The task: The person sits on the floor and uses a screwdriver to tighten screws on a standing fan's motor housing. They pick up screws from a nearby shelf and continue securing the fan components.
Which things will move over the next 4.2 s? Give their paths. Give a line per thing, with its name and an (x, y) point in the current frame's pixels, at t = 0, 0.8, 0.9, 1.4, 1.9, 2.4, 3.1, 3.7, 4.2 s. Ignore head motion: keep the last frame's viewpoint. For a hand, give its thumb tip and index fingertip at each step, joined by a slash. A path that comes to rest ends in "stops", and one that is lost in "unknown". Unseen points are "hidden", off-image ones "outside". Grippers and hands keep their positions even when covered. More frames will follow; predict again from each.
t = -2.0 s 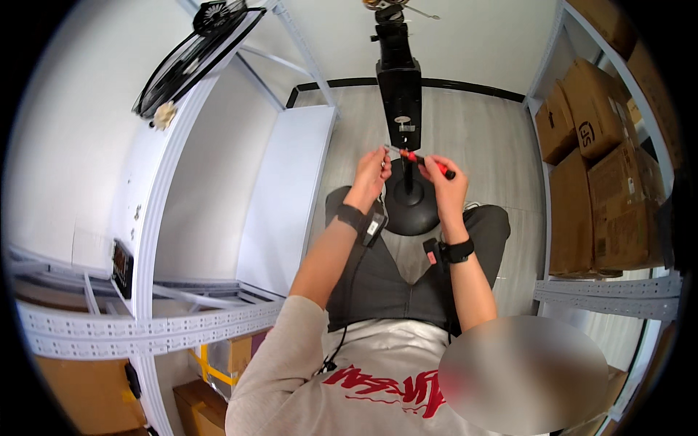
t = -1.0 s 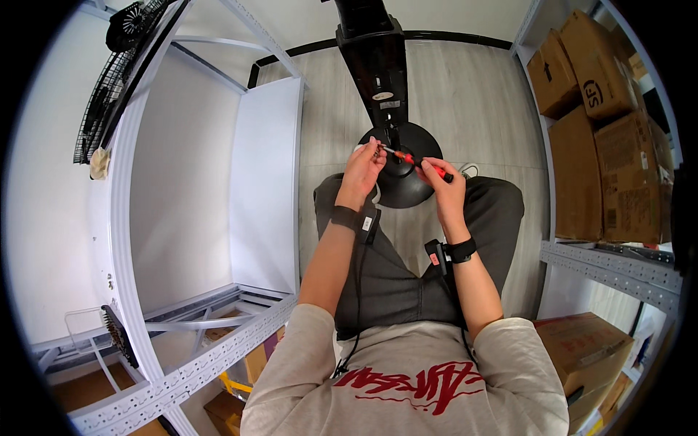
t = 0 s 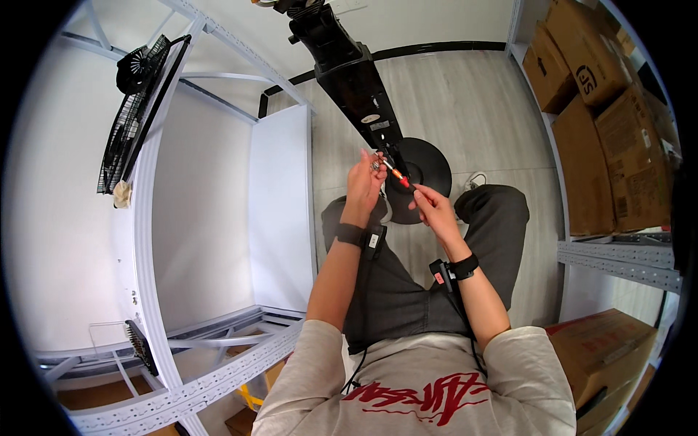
red and black screwdriver: (406, 183) (414, 169) (417, 169) (428, 164) (433, 157) (432, 162) (428, 175) (434, 185) (429, 176)
left hand: (364, 150)/(378, 155) (330, 102)/(327, 94) (347, 105)/(331, 90) (361, 111)/(350, 95) (378, 122)/(358, 113) (375, 122)/(356, 114) (380, 134)/(368, 125) (393, 154)/(384, 139) (392, 156)/(383, 143)
right hand: (416, 193)/(410, 186) (429, 183)/(419, 173) (430, 183)/(421, 172) (442, 179)/(431, 169) (444, 171)/(436, 162) (442, 178)/(439, 172) (436, 188)/(432, 184) (440, 193)/(438, 191) (436, 186)/(434, 183)

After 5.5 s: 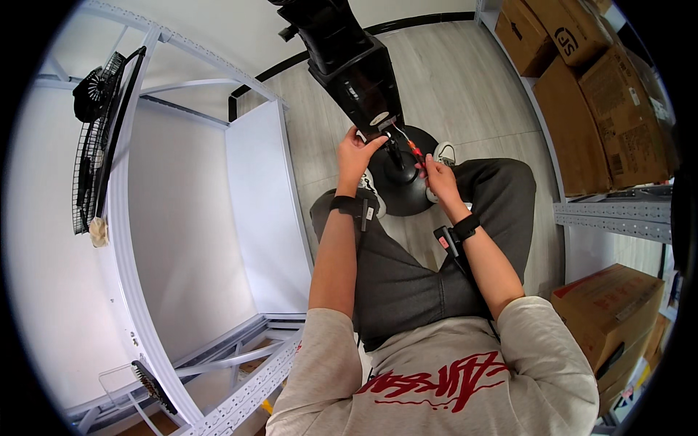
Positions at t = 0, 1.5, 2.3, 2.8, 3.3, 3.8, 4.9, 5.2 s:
left hand: (383, 137)/(370, 124) (383, 137)/(368, 123) (381, 140)/(369, 127) (375, 141)/(364, 132) (368, 149)/(360, 146) (365, 156)/(357, 147) (367, 156)/(359, 147) (373, 148)/(366, 147)
right hand: (422, 157)/(419, 167) (421, 157)/(421, 166) (419, 160)/(423, 164) (413, 161)/(411, 169) (414, 162)/(411, 170) (411, 166)/(408, 171) (410, 165)/(406, 165) (417, 170)/(418, 168)

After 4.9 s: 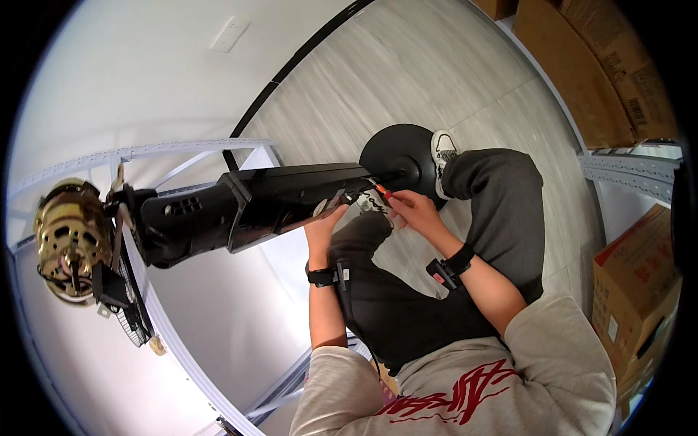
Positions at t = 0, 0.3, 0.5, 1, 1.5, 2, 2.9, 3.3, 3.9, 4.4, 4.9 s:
red and black screwdriver: (387, 194) (400, 192) (398, 204) (373, 230) (368, 239) (373, 233) (369, 225) (366, 226) (371, 228) (370, 222) (370, 222)
left hand: (345, 207)/(335, 199) (345, 201)/(340, 201) (328, 207)/(332, 202) (322, 190)/(329, 191) (330, 193)/(334, 184) (332, 194)/(337, 179) (333, 198)/(332, 177) (330, 198)/(330, 183) (336, 200)/(331, 179) stops
right hand: (391, 201)/(389, 198) (401, 203)/(403, 196) (398, 215)/(401, 207) (378, 242)/(382, 229) (373, 250)/(377, 238) (378, 243)/(383, 230) (374, 235)/(377, 225) (371, 236)/(372, 227) (375, 239)/(378, 227) (375, 233)/(378, 217) (374, 232)/(375, 220)

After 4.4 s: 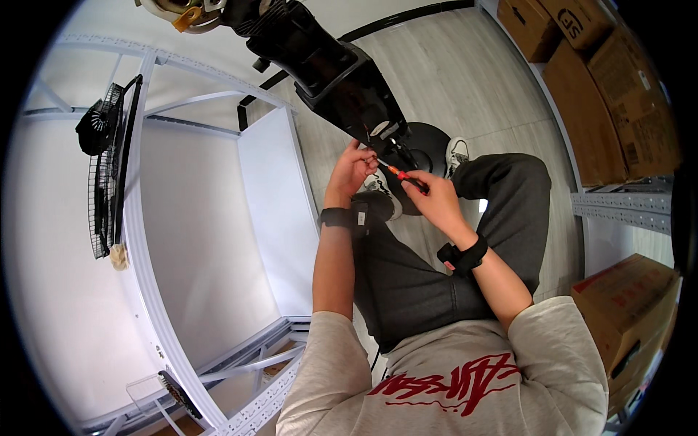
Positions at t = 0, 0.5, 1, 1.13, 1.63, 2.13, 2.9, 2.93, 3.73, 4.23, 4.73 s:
left hand: (370, 152)/(369, 134) (370, 155)/(368, 132) (366, 152)/(367, 137) (365, 151)/(367, 137) (369, 153)/(367, 131) (371, 153)/(368, 131) (367, 150)/(367, 133) (367, 150)/(367, 135) (383, 152)/(377, 141) stops

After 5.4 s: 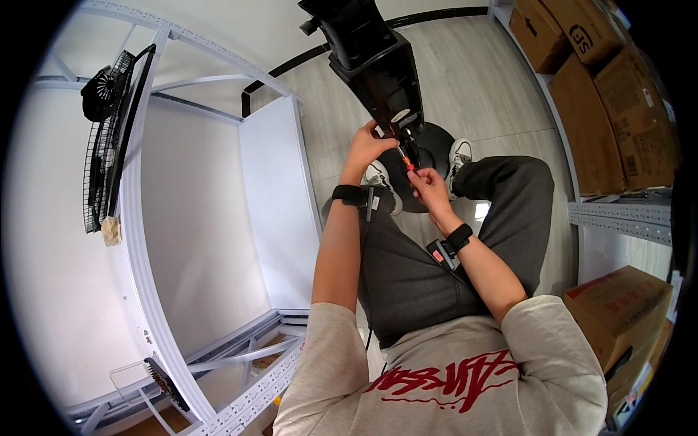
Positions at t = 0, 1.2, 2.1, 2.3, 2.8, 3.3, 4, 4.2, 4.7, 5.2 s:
left hand: (395, 143)/(388, 131) (395, 144)/(387, 132) (404, 139)/(393, 126) (404, 139)/(389, 124) (405, 139)/(395, 123) (405, 138)/(395, 119) (402, 139)/(393, 121) (403, 138)/(395, 124) (403, 138)/(394, 119) (402, 137)/(394, 124)

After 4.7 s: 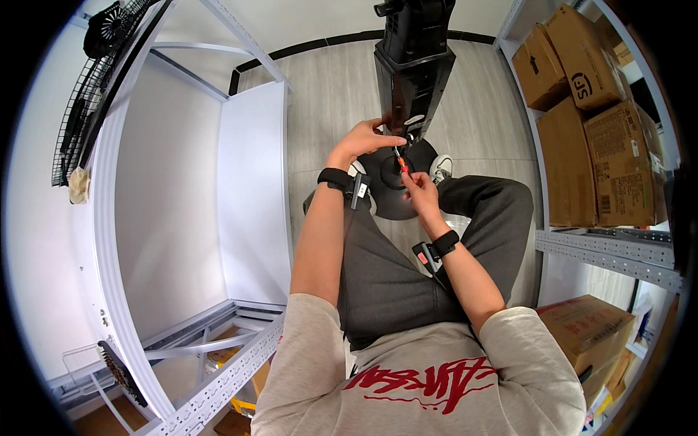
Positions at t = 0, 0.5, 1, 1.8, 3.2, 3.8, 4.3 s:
red and black screwdriver: (404, 169) (404, 168) (403, 169) (408, 179) (416, 187) stops
small metal screws: hidden hidden hidden (372, 166) (383, 170) (384, 171) (392, 164)
left hand: (403, 142)/(394, 122) (402, 141)/(393, 128) (402, 142)/(389, 128) (371, 154)/(375, 150) (383, 158)/(387, 157) (382, 158)/(387, 160) (387, 161)/(389, 163)
right hand: (408, 170)/(405, 179) (409, 168)/(404, 179) (406, 171)/(400, 183) (410, 186)/(416, 189) (419, 193)/(426, 194) stops

